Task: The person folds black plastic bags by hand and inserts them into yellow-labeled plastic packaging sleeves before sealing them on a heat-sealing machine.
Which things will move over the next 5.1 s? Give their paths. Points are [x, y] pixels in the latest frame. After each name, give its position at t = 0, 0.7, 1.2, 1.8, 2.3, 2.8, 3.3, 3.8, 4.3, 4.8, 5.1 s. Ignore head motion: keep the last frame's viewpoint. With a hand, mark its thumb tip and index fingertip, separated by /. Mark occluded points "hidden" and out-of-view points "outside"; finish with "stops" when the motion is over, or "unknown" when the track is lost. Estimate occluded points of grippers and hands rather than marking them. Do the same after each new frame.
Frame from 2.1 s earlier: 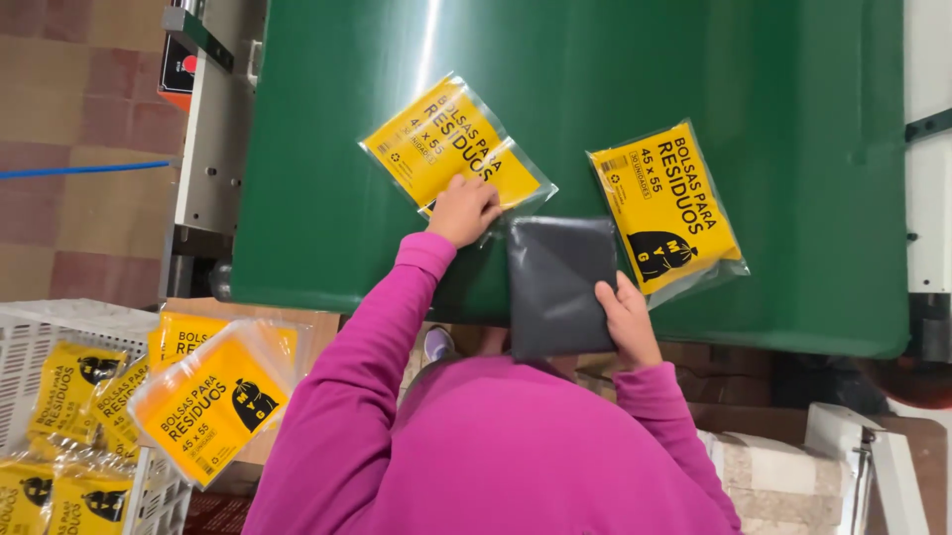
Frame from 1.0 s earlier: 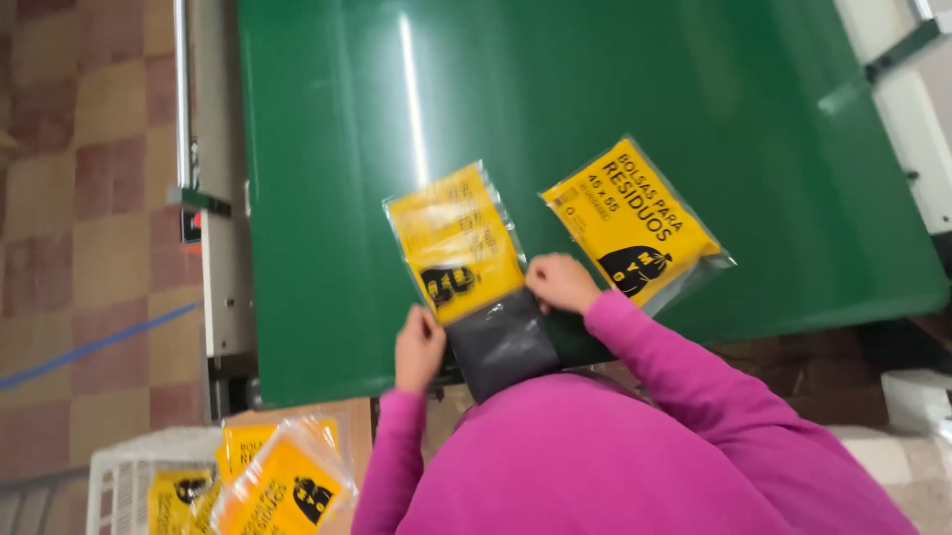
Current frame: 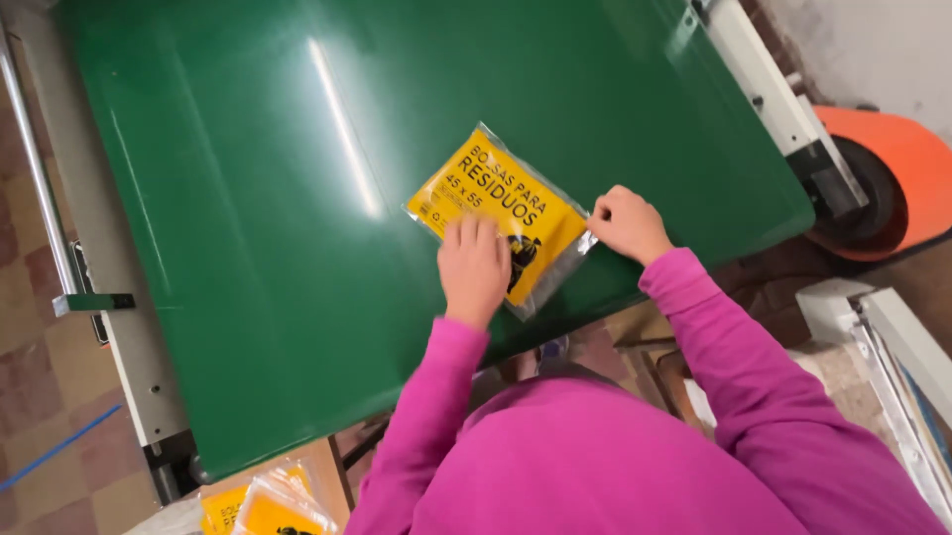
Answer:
yellow-labeled packaging sleeve: [498, 213] [501, 222] [583, 237] [786, 359] [730, 291] [715, 277] [727, 277] [742, 273] [750, 270] [749, 264] [758, 283]
yellow-labeled packaging sleeve: [533, 282] [530, 279] [631, 292] [870, 394] [805, 367] [796, 366] [820, 364] [844, 361] [852, 378] stops
white heat sealer arm: [915, 349] [915, 349] [915, 349] [915, 349] [915, 349] [915, 349] [915, 349] [915, 349] [915, 349] [848, 268] [860, 297]
left hand: [505, 241]/[494, 227] [553, 246]/[521, 195] [591, 271]/[584, 191] [786, 324]/[793, 319] [755, 223]/[743, 224] [745, 203]/[724, 204] [750, 208]/[733, 201] [785, 302]/[801, 245] [795, 315]/[814, 257] [816, 341]/[831, 289] [821, 314]/[828, 267]
right hand: [590, 223]/[600, 226] [584, 227]/[590, 225] [625, 264]/[619, 255] [915, 417]/[933, 403] [830, 366]/[829, 365] [842, 382]/[842, 378] [876, 381]/[891, 382] [785, 323]/[835, 304] [893, 315]/[936, 298] [899, 317]/[915, 326] [911, 349]/[930, 358]

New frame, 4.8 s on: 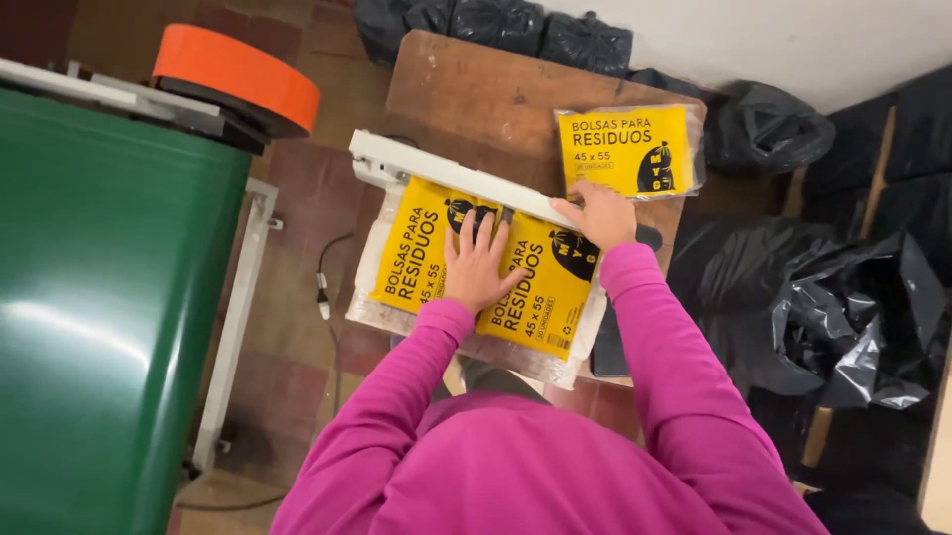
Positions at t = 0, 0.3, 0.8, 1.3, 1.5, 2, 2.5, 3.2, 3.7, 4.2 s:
yellow-labeled packaging sleeve: [434, 250] [455, 256] [474, 239] [452, 254] [466, 272] [467, 272] [460, 261] hidden hidden [434, 230]
white heat sealer arm: [503, 190] [527, 205] [545, 193] [522, 199] [522, 204] [514, 203] [521, 202] [515, 184] [521, 176] [513, 198]
left hand: [524, 268]/[501, 220] [512, 243]/[486, 205] [524, 255]/[479, 202] [507, 277]/[451, 232] [503, 298]/[448, 254] [498, 301]/[441, 259] [487, 295]/[430, 254] unknown
right hand: [555, 204]/[573, 197] [579, 222]/[597, 214] [604, 216]/[622, 204] [588, 224]/[604, 211] [589, 227]/[603, 218] [585, 223]/[600, 218] [582, 227]/[595, 221] [563, 201]/[579, 202] [571, 194]/[588, 201] [568, 202]/[583, 207]

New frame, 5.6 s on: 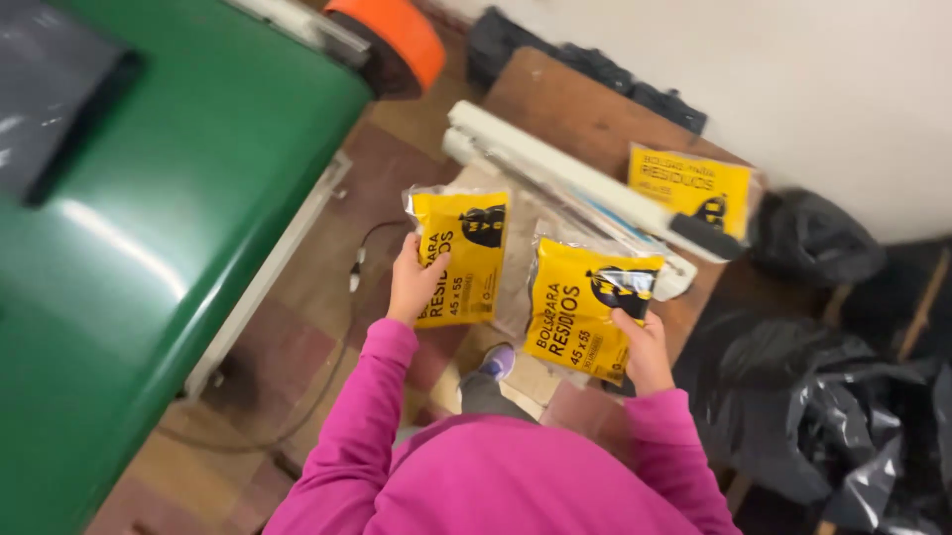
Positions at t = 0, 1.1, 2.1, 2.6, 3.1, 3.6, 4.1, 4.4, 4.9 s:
yellow-labeled packaging sleeve: [458, 256] outside hidden hidden hidden hidden hidden hidden hidden
yellow-labeled packaging sleeve: [591, 309] outside hidden hidden hidden hidden hidden hidden hidden
black plastic bags: outside outside [82, 513] outside [16, 467] outside outside [80, 446] [126, 434]
left hand: [449, 254]/[436, 243] outside outside outside outside outside outside [101, 438]/[30, 422] [174, 521]/[167, 517]
right hand: [609, 306]/[607, 291] outside [296, 466]/[301, 471] [196, 444]/[192, 460] [50, 314]/[18, 273] [16, 349]/[0, 328] [79, 502]/[33, 443] [103, 452]/[63, 388] [187, 514]/[149, 503]

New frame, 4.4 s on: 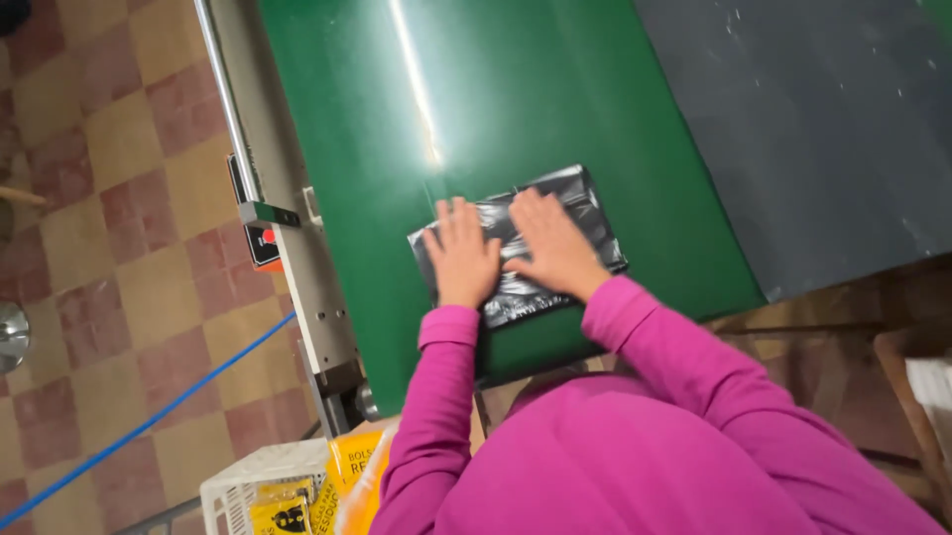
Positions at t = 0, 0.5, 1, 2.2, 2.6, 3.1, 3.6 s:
black plastic bags: [518, 250] [522, 260] [514, 262] [463, 296] stops
black plastic bags: [811, 134] [811, 134] [811, 134] [696, 152] [693, 159] [716, 189] [713, 195]
left hand: [496, 245]/[470, 204] [506, 337]/[497, 330] [499, 250]/[471, 240] [620, 188]/[604, 189] [628, 178]/[612, 183] [589, 183]/[579, 188] [715, 220]/[686, 163]
right hand: [509, 259]/[517, 196] [525, 342]/[514, 317] [643, 309]/[638, 273] [761, 37]/outside [734, 35]/[739, 10] [836, 196]/[823, 174] [698, 175]/[721, 118]

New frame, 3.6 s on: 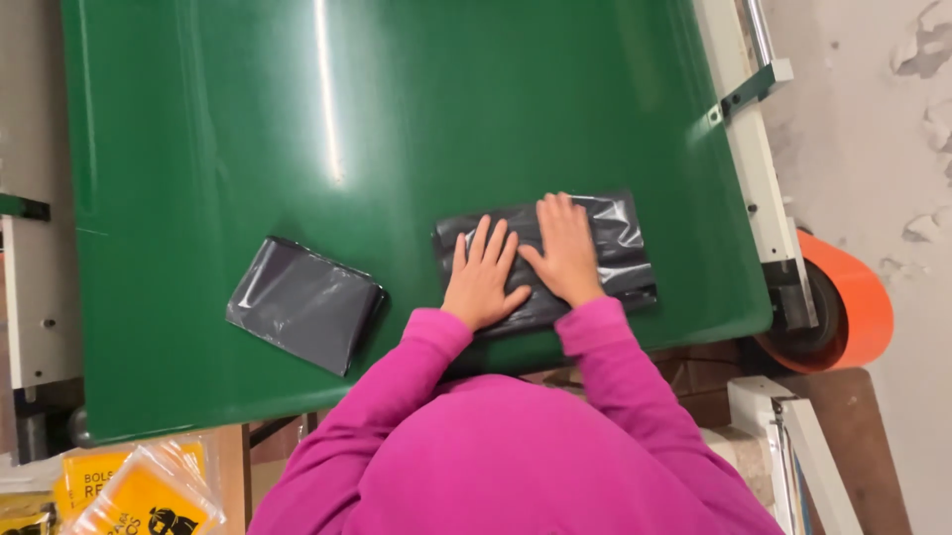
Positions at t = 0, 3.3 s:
black plastic bags: [544, 265] [522, 351]
left hand: [529, 286]/[511, 229] [404, 343]/[400, 340]
right hand: [524, 243]/[546, 196] [560, 367]/[555, 344]

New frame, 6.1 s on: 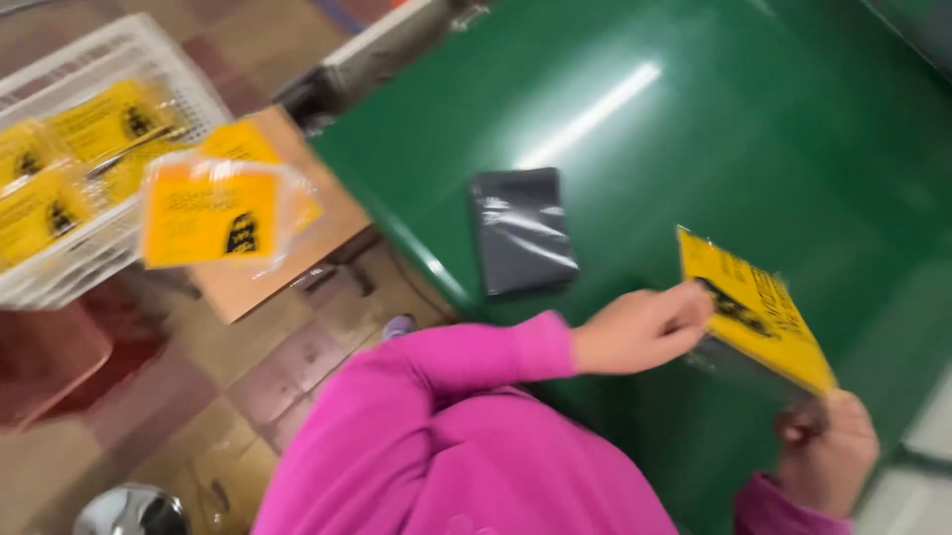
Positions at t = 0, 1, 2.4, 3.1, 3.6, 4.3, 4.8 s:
black plastic bags: [524, 230] [530, 293] [566, 320] [530, 276] [502, 273] hidden hidden
yellow-labeled packaging sleeve: [751, 320] [678, 368] stops
yellow-labeled packaging sleeve: [216, 213] [200, 186] [581, 146] [613, 158] [568, 184] [791, 309] [779, 324]
left hand: [699, 331]/[697, 318] [284, 218]/[273, 214] [564, 228]/[562, 220] [553, 227]/[552, 214] [481, 211]/[477, 206] [659, 306]/[664, 302] [729, 359]/[764, 322]
right hand: [837, 398]/[812, 428] [564, 297]/[572, 299] [593, 339]/[600, 321] [560, 266]/[572, 268] [568, 267]/[559, 280] [769, 393]/[766, 398] [738, 403]/[733, 413]

